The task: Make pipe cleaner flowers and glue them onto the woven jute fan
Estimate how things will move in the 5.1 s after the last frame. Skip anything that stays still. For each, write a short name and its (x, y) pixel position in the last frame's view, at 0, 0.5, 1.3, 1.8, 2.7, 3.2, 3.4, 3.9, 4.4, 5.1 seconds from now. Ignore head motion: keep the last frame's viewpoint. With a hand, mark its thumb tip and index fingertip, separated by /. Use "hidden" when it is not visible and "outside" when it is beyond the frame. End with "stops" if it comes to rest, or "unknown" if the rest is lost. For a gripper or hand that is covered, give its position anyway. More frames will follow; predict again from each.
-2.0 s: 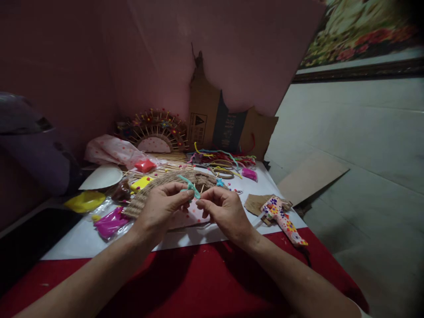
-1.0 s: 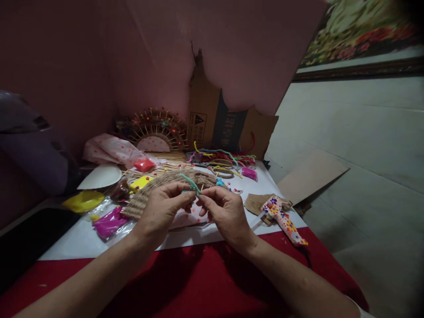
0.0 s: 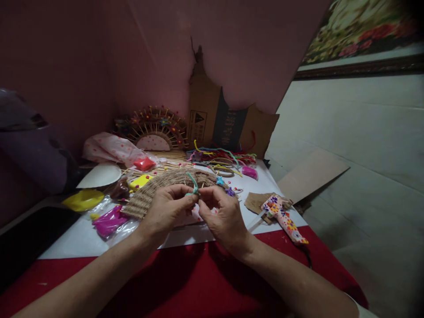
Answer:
left hand: (202, 196)/(200, 199) (203, 200)/(199, 203) (199, 192)/(194, 193) (202, 197)/(196, 202) (200, 195)/(193, 198) (198, 194)/(192, 196) (198, 193)/(192, 194) (201, 193)/(192, 196) (204, 197)/(197, 199) (204, 198)/(197, 202)
right hand: (201, 202)/(196, 195) (204, 204)/(200, 187) (203, 194)/(200, 199) (205, 194)/(205, 202) (200, 197)/(200, 196) (202, 195)/(202, 197) (205, 197)/(201, 193) (205, 200)/(199, 199) (205, 199)/(202, 204) (205, 196)/(205, 197)

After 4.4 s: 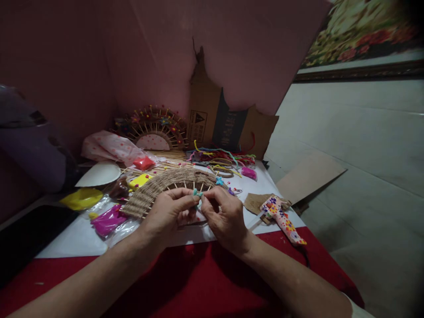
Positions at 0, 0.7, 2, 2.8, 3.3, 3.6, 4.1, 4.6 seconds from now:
left hand: (204, 197)/(198, 199) (205, 197)/(198, 202) (200, 193)/(196, 195) (202, 194)/(196, 198) (201, 193)/(202, 199) (202, 188)/(204, 196) (200, 194)/(196, 195) (198, 193)/(192, 201)
right hand: (206, 199)/(202, 204) (205, 196)/(206, 197) (196, 199)/(201, 207) (199, 197)/(202, 196) (203, 193)/(201, 194) (198, 196)/(199, 201) (198, 199)/(202, 205) (200, 197)/(202, 200)

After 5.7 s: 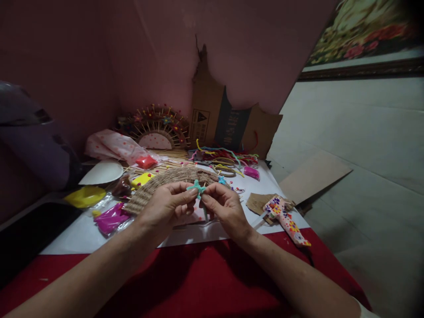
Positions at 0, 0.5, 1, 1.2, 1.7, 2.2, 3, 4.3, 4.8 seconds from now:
mint green pipe cleaner: (197, 188) (197, 188) (198, 189) (198, 189) (196, 188) (198, 191) (197, 204) (195, 209) (197, 209)
left hand: (200, 192)/(195, 193) (200, 190)/(194, 192) (201, 192)/(197, 191) (201, 192)/(196, 191) (201, 189)/(193, 191) (197, 182)/(196, 191) (202, 204)/(200, 203) (206, 198)/(199, 202) (207, 205)/(200, 206)
right hand: (202, 195)/(205, 200) (203, 196)/(205, 201) (200, 195)/(201, 199) (200, 196)/(200, 199) (200, 197)/(200, 204) (202, 194)/(207, 202) (200, 207)/(207, 212) stops

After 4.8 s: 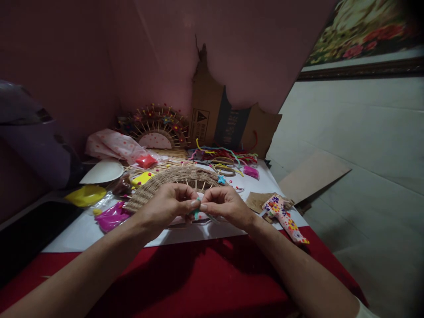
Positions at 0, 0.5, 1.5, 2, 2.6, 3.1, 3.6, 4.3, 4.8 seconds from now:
mint green pipe cleaner: (197, 208) (195, 202) (189, 197) (187, 196) (189, 196) (189, 199) (191, 201) (196, 203) (196, 193)
left hand: (207, 203)/(200, 205) (202, 194)/(195, 198) (194, 188)/(188, 192) (189, 188)/(186, 190) (193, 188)/(186, 192) (193, 189)/(186, 194) (197, 193)/(191, 196) (205, 193)/(196, 197) (205, 200)/(195, 185)
right hand: (199, 206)/(205, 210) (200, 206)/(200, 202) (192, 205)/(191, 205) (198, 209)/(190, 208) (201, 210)/(196, 211) (193, 215)/(192, 218) (193, 215)/(189, 216) (203, 199)/(201, 202) (210, 196)/(206, 201)

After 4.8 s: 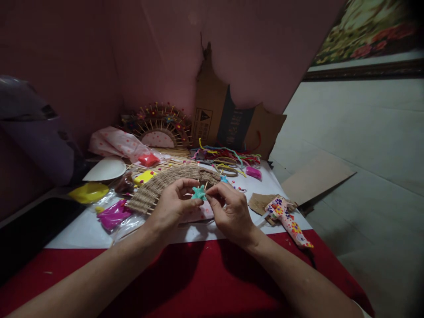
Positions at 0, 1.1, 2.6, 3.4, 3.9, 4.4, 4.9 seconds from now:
mint green pipe cleaner: (199, 193) (202, 190) (200, 195) (202, 203) (204, 199) (199, 194) (198, 193)
left hand: (208, 200)/(198, 185) (205, 193)/(198, 184) (207, 201)/(200, 186) (204, 211)/(205, 203) (207, 204)/(206, 195) (206, 198)/(200, 192) (203, 197)/(197, 189)
right hand: (212, 196)/(208, 201) (214, 196)/(210, 201) (212, 195)/(208, 198) (212, 196)/(208, 198) (203, 199)/(206, 200) stops

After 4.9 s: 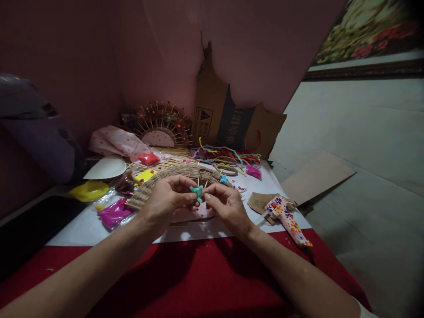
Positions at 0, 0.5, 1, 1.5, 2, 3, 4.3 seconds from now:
mint green pipe cleaner: (198, 192) (199, 196) (198, 200) (199, 203) (200, 197) (202, 199) (206, 186)
left hand: (203, 195)/(197, 187) (205, 191)/(198, 186) (204, 195)/(201, 188) (203, 195)/(200, 188) (202, 188)/(200, 194) (203, 191)/(200, 195) (206, 193)/(202, 201)
right hand: (205, 195)/(202, 199) (203, 192)/(205, 197) (200, 194)/(200, 195) (202, 193)/(203, 199) (205, 190)/(206, 196) (204, 190)/(206, 196) (213, 183)/(214, 188)

